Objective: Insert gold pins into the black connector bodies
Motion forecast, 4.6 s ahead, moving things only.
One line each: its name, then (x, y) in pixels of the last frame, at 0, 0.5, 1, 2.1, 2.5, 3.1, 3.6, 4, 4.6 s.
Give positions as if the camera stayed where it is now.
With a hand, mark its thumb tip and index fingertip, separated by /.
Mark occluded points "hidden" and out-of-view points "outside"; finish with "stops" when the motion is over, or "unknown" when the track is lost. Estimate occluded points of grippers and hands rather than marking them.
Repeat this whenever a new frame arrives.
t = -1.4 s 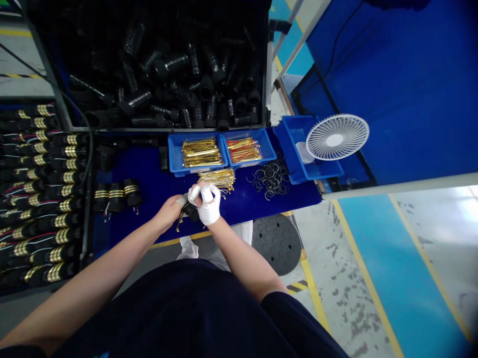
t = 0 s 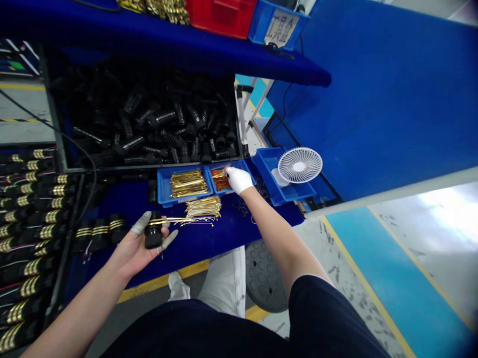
black cylindrical connector body: (154, 232) (153, 230) (154, 225) (152, 227) (140, 223) (162, 233) (176, 236) (170, 239) (177, 235)
gold pin with white wire: (170, 220) (171, 218) (169, 214) (157, 207) (152, 204) (183, 225) (152, 266) (140, 269) (157, 262)
gold pin with red wire: hidden (233, 170) (229, 182) (173, 221) (174, 191) (184, 217) (163, 251) (150, 260) (165, 254)
left hand: (152, 217)/(159, 217) (151, 213)/(160, 213) (152, 210)/(162, 209) (172, 231)/(163, 218) (134, 207)/(148, 210) (163, 230)/(161, 213) (168, 231)/(169, 219) (176, 232)/(175, 230) (183, 226)/(178, 231)
right hand: (230, 172)/(229, 168) (239, 161)/(245, 162) (244, 168)/(240, 174) (165, 234)/(171, 235) (202, 195)/(201, 186) (175, 220)/(177, 221) (183, 223)/(185, 227) (177, 244)/(184, 249) (202, 217)/(193, 231)

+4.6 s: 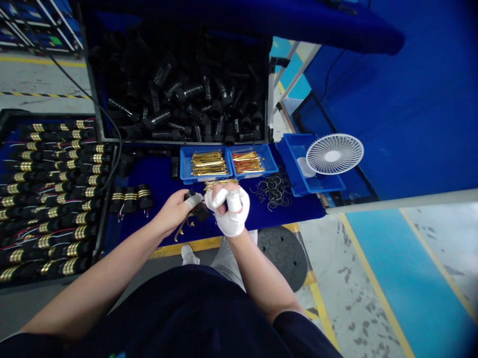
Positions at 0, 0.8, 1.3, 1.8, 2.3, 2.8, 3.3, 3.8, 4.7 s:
black cylindrical connector body: (198, 208) (193, 188) (194, 203) (182, 179) (194, 184) (195, 186) (188, 193) (198, 202) (208, 205)
gold pin with white wire: (180, 229) (215, 186) (214, 188) (194, 162) hidden hidden hidden hidden hidden
gold pin with red wire: (189, 222) (221, 181) (218, 183) (197, 167) hidden hidden hidden hidden hidden
left hand: (205, 201)/(199, 204) (212, 202)/(194, 180) (199, 197)/(193, 187) (187, 162)/(182, 161) (199, 168)/(197, 166) (201, 170)/(196, 168) (203, 182)/(198, 180) (199, 188)/(206, 188) (218, 211)/(216, 189)
right hand: (229, 190)/(216, 205) (214, 194)/(215, 183) (205, 192)/(208, 191) (189, 188)/(190, 187) (197, 195)/(198, 183) (201, 203)/(202, 190) (202, 222)/(187, 217) (253, 192)/(249, 186) (223, 213)/(218, 203)

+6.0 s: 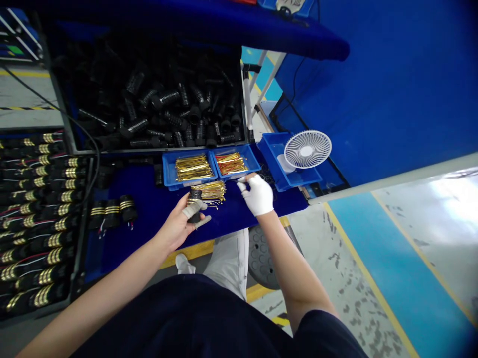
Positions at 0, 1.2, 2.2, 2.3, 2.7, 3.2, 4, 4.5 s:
black cylindrical connector body: (195, 205) (201, 204) (200, 208) (202, 207) (204, 205) (203, 207) (196, 225) (133, 191)
left hand: (202, 204)/(200, 194) (203, 209)/(203, 189) (201, 204)/(207, 204) (208, 209)/(205, 197) (214, 212)/(206, 192) (210, 213)/(204, 192) unknown
right hand: (239, 185)/(239, 182) (202, 209)/(205, 199) (251, 189)/(250, 186) (239, 192)/(237, 189) (219, 208)/(216, 208) (213, 212)/(216, 209) (192, 229)/(192, 213) (187, 206)/(183, 203)

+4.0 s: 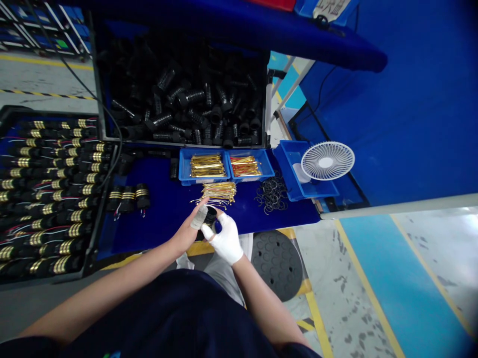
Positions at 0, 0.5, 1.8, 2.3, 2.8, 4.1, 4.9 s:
black cylindrical connector body: (207, 221) (151, 180) (159, 192) stops
black cylindrical connector body: (174, 169) (174, 169) (178, 199) (180, 202) (179, 201) (195, 224) (188, 219)
gold pin with white wire: hidden (200, 195) (205, 183) (191, 197) (193, 198) (194, 218) (168, 234)
right hand: (202, 224)/(204, 208) (198, 201)/(195, 198) (215, 183)/(217, 180) (191, 200)/(193, 204) (199, 197)/(199, 199) (205, 219)/(207, 223) unknown

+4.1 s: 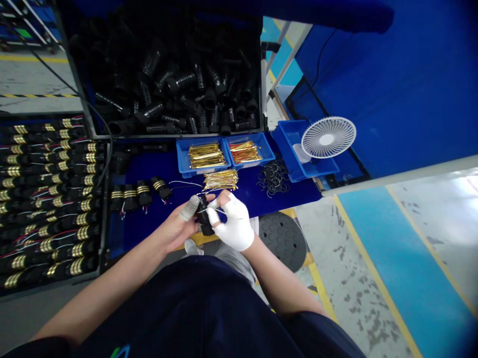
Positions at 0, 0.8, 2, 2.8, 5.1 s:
black cylindrical connector body: (203, 215) (195, 211) (218, 214) (214, 186) (198, 141)
gold pin with white wire: (202, 209) (177, 227) (209, 245) (206, 214) hidden
left hand: (202, 201)/(213, 197) (200, 205)/(202, 204) (224, 204)/(222, 205) (206, 179)/(209, 185) (219, 133)/(208, 134)

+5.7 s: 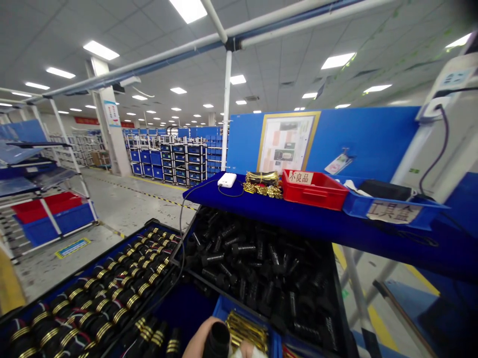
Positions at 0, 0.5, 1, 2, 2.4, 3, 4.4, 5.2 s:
black cylindrical connector body: (219, 347) (223, 356) outside outside outside (229, 338) outside outside
gold pin with white wire: hidden hidden outside outside outside (251, 324) outside outside

